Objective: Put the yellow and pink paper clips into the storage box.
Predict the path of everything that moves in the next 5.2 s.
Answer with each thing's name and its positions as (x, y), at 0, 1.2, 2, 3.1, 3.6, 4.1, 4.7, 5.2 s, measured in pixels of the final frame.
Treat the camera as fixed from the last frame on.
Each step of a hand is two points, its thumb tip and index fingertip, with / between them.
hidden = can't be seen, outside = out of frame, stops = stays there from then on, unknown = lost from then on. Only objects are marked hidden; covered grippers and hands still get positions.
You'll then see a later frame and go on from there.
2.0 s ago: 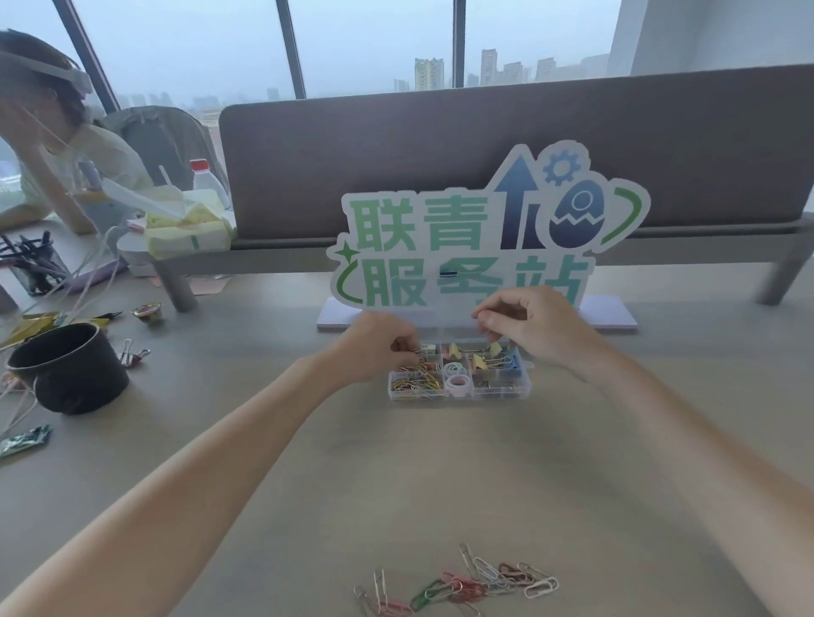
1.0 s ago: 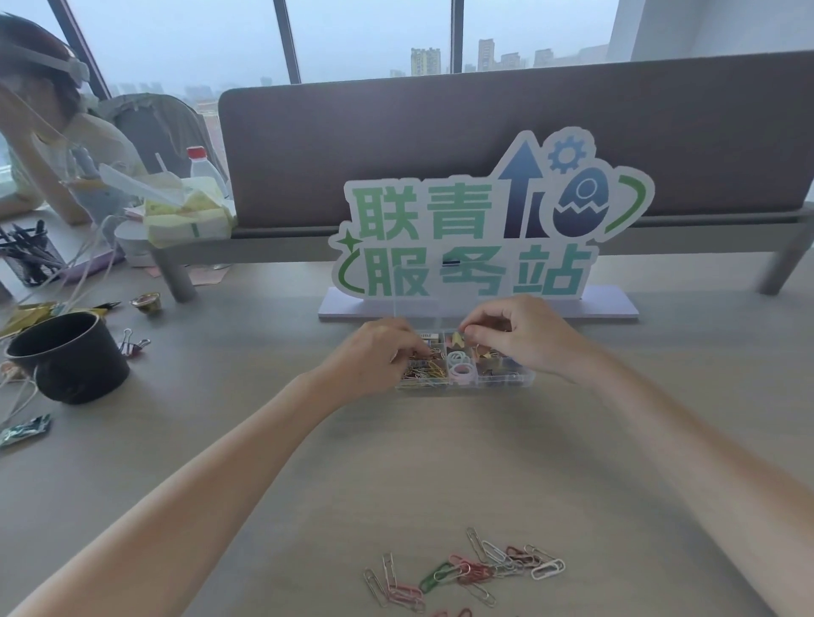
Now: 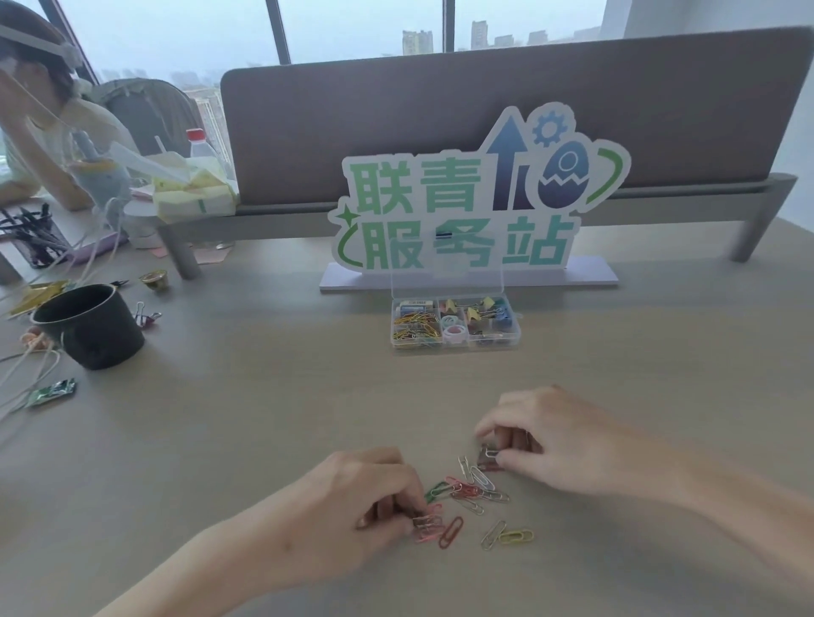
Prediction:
bunch of silver and yellow paper clips: (490, 455) (492, 498) (473, 481) (418, 299) (407, 312) hidden hidden hidden
bunch of pink and silver paper clips: (426, 522) (418, 505) (431, 505) (405, 478) (386, 423) (407, 307) (419, 311) (424, 317)
left hand: (415, 515)/(425, 513) (438, 524)/(455, 491) (427, 506)/(423, 513) (411, 481)/(420, 478) (391, 427)/(397, 425) (405, 307)/(406, 305) (414, 307)/(418, 303) (414, 315)/(420, 311)
right hand: (492, 453)/(470, 437) (491, 526)/(456, 483) (490, 493)/(495, 498) (419, 299)/(412, 299) (409, 312)/(401, 312) (439, 285)/(432, 273) (473, 288)/(463, 284) (470, 289)/(460, 286)

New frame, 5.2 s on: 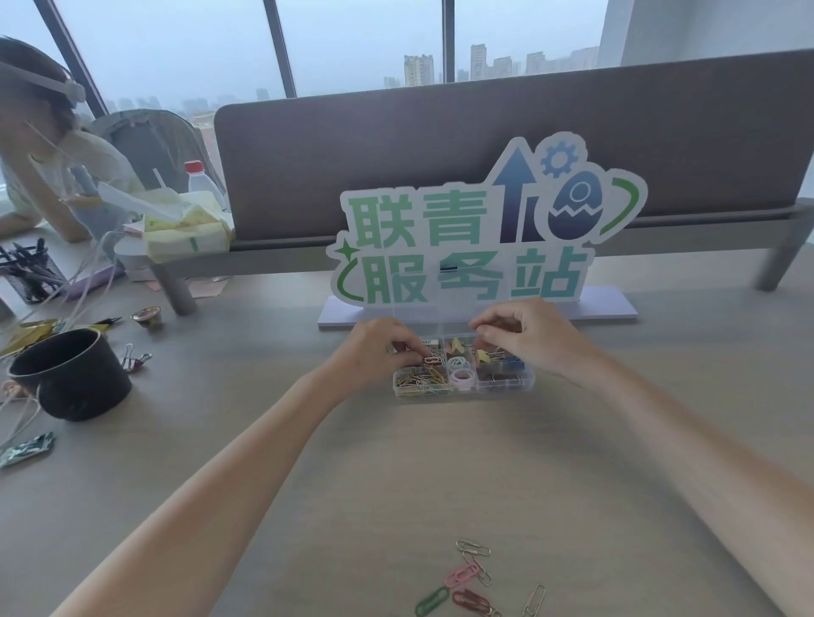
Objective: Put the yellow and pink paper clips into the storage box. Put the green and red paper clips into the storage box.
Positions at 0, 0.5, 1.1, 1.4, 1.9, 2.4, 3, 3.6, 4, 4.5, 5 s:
bunch of red paper clips: (471, 602) (471, 602) (471, 602) (471, 602) (471, 602) (471, 602) (471, 602) (481, 600) (491, 600) (495, 614) (493, 611)
bunch of green, pink and silver paper clips: (434, 599) (434, 599) (434, 599) (434, 599) (434, 599) (434, 599) (433, 598) (431, 582) (432, 577) stops
left hand: (418, 357)/(425, 353) (403, 358)/(427, 349) (400, 366)/(431, 355) (401, 365)/(431, 355) (399, 365)/(432, 349) (385, 568)/(411, 510) outside/(445, 573) (438, 603)/(432, 580) (439, 595)/(437, 570) (433, 585)/(425, 590) (408, 600)/(412, 599)
right hand: (479, 331)/(468, 327) (478, 335)/(467, 334) (472, 341)/(462, 342) (472, 341)/(462, 343) (472, 342)/(462, 343) (517, 548)/(473, 494) (471, 562)/(462, 561) outside outside/(466, 585) outside (483, 603)/(477, 600)

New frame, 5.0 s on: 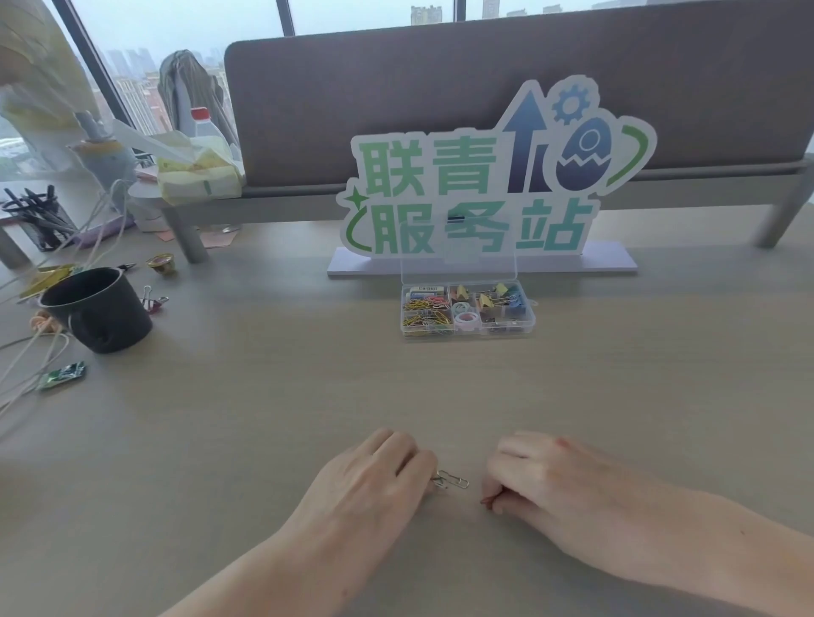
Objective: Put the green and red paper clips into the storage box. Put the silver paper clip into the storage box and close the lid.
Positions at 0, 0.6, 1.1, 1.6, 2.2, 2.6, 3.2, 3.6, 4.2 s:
bunch of red paper clips: (488, 501) (440, 307) (422, 312) (434, 308) stops
bunch of green, pink and silver paper clips: (438, 478) (428, 460) (387, 377) (432, 306) (434, 311) hidden hidden hidden hidden
silver paper clip: hidden (457, 468) (457, 468) (457, 468) (457, 468) (457, 468) (447, 474) (442, 467) (428, 460)
small bunch of silver paper clips: hidden (517, 505) (517, 505) (517, 505) (517, 505) (517, 505) (533, 501) (536, 496) (527, 499)
left hand: (414, 497)/(419, 493) (420, 454)/(419, 466) (376, 377)/(375, 380) (423, 304)/(425, 305) (426, 311)/(433, 308) (430, 425)/(453, 425) (446, 464)/(441, 464) (434, 460)/(460, 458) (423, 455)/(445, 447)
right hand: (481, 493)/(475, 493) (439, 312)/(439, 315) (420, 315)/(418, 312) (480, 282)/(475, 290) (474, 312)/(467, 316) (518, 458)/(488, 450) (517, 506)/(519, 489) (542, 534)/(496, 466) (529, 511)/(490, 457)

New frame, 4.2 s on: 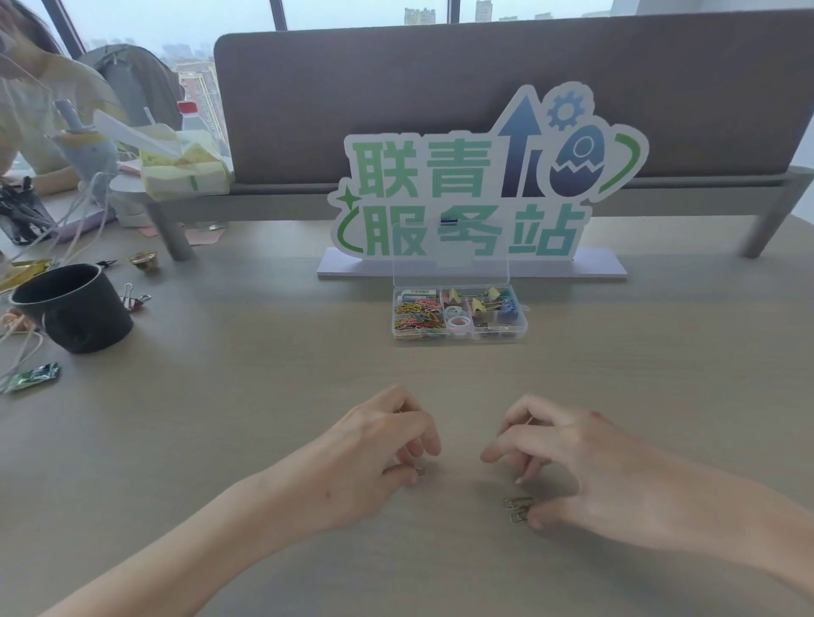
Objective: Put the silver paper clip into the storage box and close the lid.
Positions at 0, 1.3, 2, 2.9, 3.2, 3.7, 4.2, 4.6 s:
silver paper clip: (418, 468) (407, 319) (413, 297) (411, 302) (416, 309) (415, 306) hidden hidden
small bunch of silver paper clips: (519, 509) (456, 321) (429, 296) (429, 297) (425, 307) (428, 304) hidden hidden
left hand: (414, 463)/(437, 455) (394, 320)/(403, 316) (397, 301)/(409, 296) (408, 305)/(410, 299) (416, 315)/(413, 298) (408, 312)/(411, 302) (403, 278)/(392, 265) (396, 282)/(404, 265)
right hand: (521, 521)/(482, 466) (454, 326)/(454, 324) (430, 300)/(429, 296) (435, 297)/(425, 286) (425, 307)/(419, 304) (428, 304)/(424, 307) (509, 251)/(512, 242) (484, 246)/(497, 212)

